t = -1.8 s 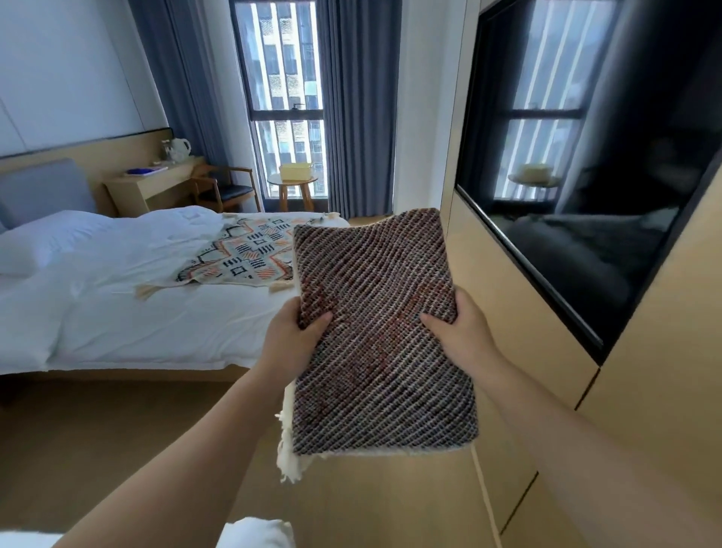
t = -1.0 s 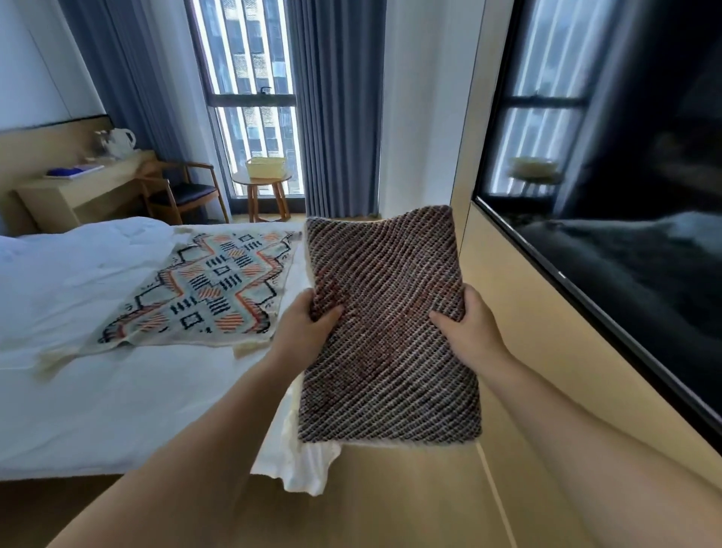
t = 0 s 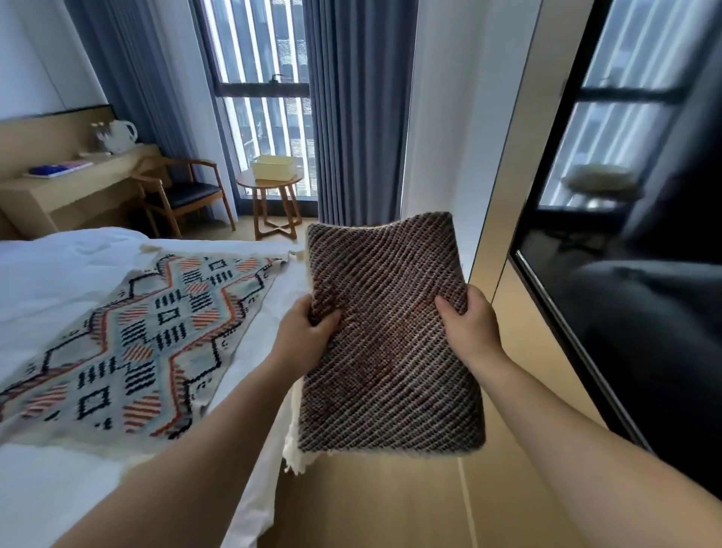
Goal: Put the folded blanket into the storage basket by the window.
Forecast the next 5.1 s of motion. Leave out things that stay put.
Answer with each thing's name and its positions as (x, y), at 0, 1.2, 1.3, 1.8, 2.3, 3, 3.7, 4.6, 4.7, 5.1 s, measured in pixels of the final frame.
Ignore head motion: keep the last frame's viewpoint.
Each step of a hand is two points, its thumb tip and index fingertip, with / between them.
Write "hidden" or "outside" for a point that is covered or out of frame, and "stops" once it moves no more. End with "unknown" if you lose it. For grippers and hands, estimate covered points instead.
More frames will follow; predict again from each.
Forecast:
folded brown knit blanket: (388, 336) (370, 202) (373, 194) (368, 183) (340, 165) (326, 154) (310, 143) (281, 140) (279, 138) (273, 162)
left hand: (339, 314)/(332, 302) (345, 164)/(343, 169) (352, 156)/(349, 161) (351, 149)/(349, 151) (323, 133)/(321, 135) (317, 127)/(315, 126) (298, 122)/(297, 121) (269, 119)/(268, 121) (268, 119)/(267, 120) (264, 143)/(262, 145)
right hand: (439, 295)/(445, 288) (389, 161)/(394, 161) (394, 152)/(398, 153) (384, 144)/(387, 144) (351, 131)/(353, 131) (338, 127)/(337, 125) (320, 118)/(319, 116) (287, 117)/(285, 116) (285, 116)/(284, 115) (277, 137)/(275, 136)

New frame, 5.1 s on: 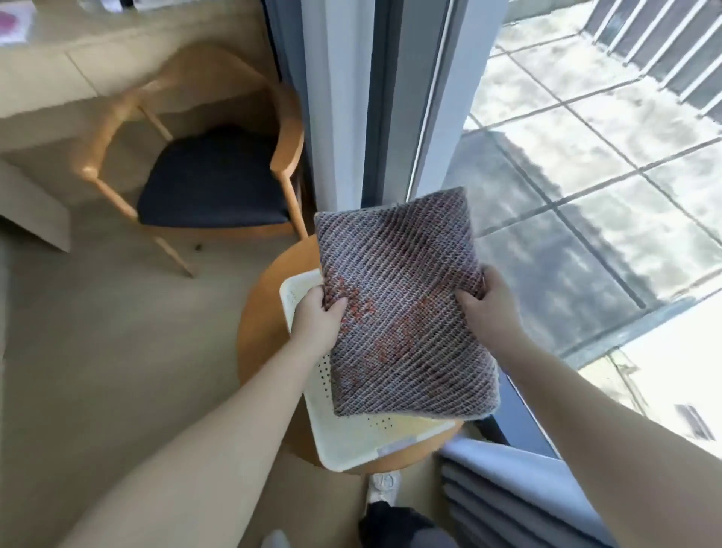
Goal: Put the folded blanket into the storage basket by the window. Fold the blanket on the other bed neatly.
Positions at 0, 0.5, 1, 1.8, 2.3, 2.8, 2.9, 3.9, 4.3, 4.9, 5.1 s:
folded brown knit blanket: (404, 307) (370, 361) (373, 368) (373, 360) (373, 360) (373, 360) (373, 360) hidden hidden hidden hidden
left hand: (343, 296)/(340, 289) (317, 358)/(305, 341) (342, 343)/(321, 326) (348, 369)/(330, 349) (178, 374)/(181, 350) outside outside unknown
right hand: (456, 291)/(462, 270) (397, 327)/(400, 311) (360, 315)/(368, 291) (389, 372)/(390, 345) (294, 339)/(298, 339) outside outside unknown

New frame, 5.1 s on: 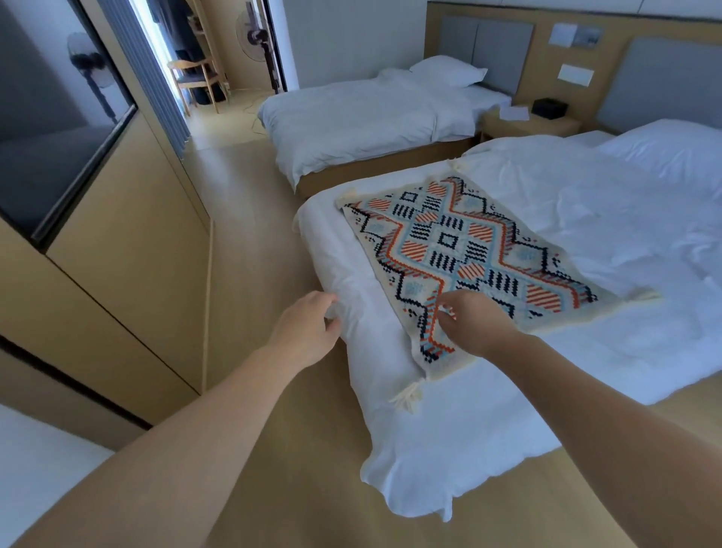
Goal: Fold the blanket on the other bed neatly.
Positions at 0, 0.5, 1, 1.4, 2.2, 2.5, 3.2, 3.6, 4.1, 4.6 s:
geometric patterned tasseled blanket: (453, 249) (453, 249) (453, 249) (453, 249) (453, 249) (453, 249) (464, 255) (474, 242) (464, 250) (436, 250)
left hand: (340, 313)/(337, 295) (333, 243)/(339, 232) (394, 233)/(400, 228) (446, 221)/(454, 215) (502, 277)/(512, 268) (505, 284)/(516, 273) (505, 288)/(516, 278) (530, 261)/(547, 244) (509, 262)/(506, 265) (459, 270)/(456, 275)
right hand: (441, 313)/(445, 313) (400, 257)/(406, 259) (443, 264)/(449, 266) (481, 256)/(484, 263) (503, 292)/(525, 293) (528, 292)/(556, 297) (598, 296)/(604, 302) (584, 303)/(579, 301) (556, 320)/(556, 320) (506, 333)/(503, 335)

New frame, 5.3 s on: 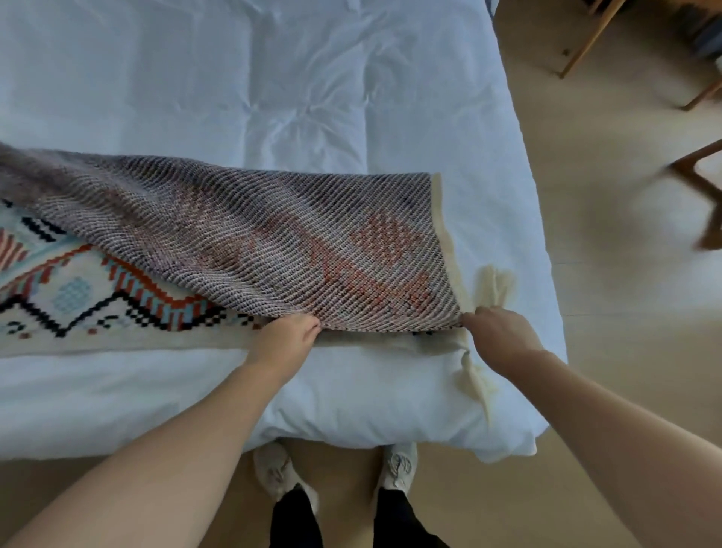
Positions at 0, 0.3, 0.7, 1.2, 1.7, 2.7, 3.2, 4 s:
geometric patterned tasseled blanket: (231, 249) (247, 255) (245, 256) (195, 248) (195, 248) (195, 248) (160, 237) (162, 227)
left hand: (317, 324)/(312, 334) (312, 355)/(314, 331) (294, 349)/(314, 332) (116, 361)/(141, 337) outside outside outside/(21, 159) (30, 177)/(46, 165)
right hand: (485, 326)/(468, 320) (436, 349)/(447, 331) (475, 336)/(462, 323) (322, 330)/(317, 329) outside outside (68, 214)/(62, 179) (72, 192)/(86, 184)

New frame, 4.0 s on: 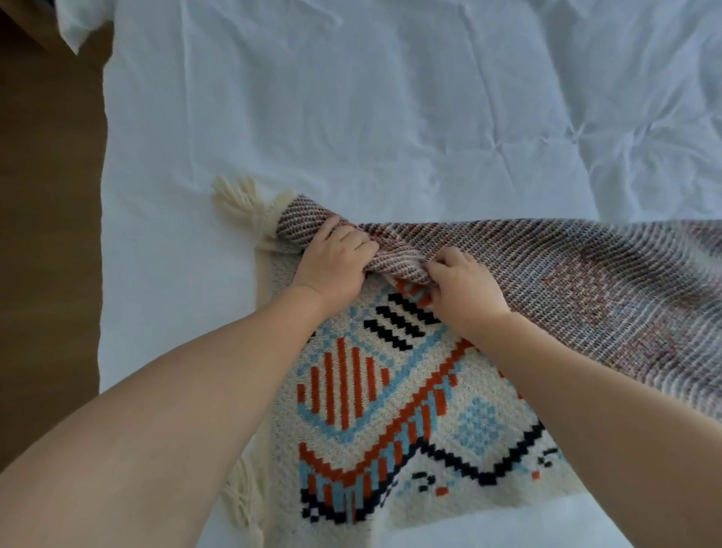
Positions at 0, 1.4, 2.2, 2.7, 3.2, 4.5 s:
geometric patterned tasseled blanket: (530, 311) (581, 402) (584, 407) (577, 377) (634, 388) outside
left hand: (355, 265)/(371, 245) outside/(276, 527) outside/(462, 497) (561, 469)/(582, 420) (614, 512)/(612, 446) outside
right hand: (428, 282)/(424, 265) (528, 483)/(493, 435) outside/(650, 522) (713, 450)/(698, 399) outside outside

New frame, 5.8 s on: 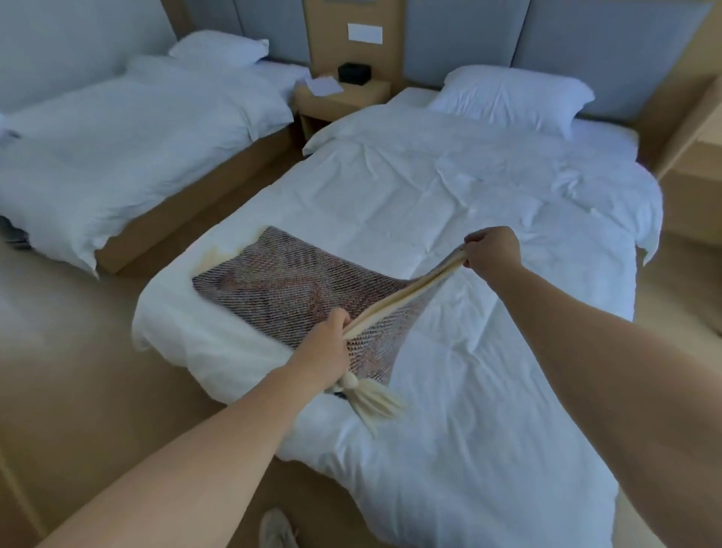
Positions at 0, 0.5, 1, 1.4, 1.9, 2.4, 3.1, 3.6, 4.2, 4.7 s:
geometric patterned tasseled blanket: (338, 296) (262, 281) (263, 264) (259, 250) (239, 256) (248, 270) (285, 283) stops
left hand: (343, 337)/(349, 323) (234, 290)/(235, 287) (213, 260)/(217, 256) (204, 247)/(205, 244) (196, 259)/(198, 257) (206, 274)/(205, 276) (270, 294)/(274, 282) (285, 284)/(291, 271) (291, 289)/(297, 274) (291, 307)/(298, 293)
right hand: (473, 250)/(460, 243) (381, 222)/(380, 216) (347, 199)/(340, 198) (315, 184)/(312, 186) (275, 197)/(278, 203) (271, 221)/(279, 225) (306, 260)/(324, 251) (322, 271)/(340, 264) (325, 330)/(350, 327) (353, 300)/(372, 304)

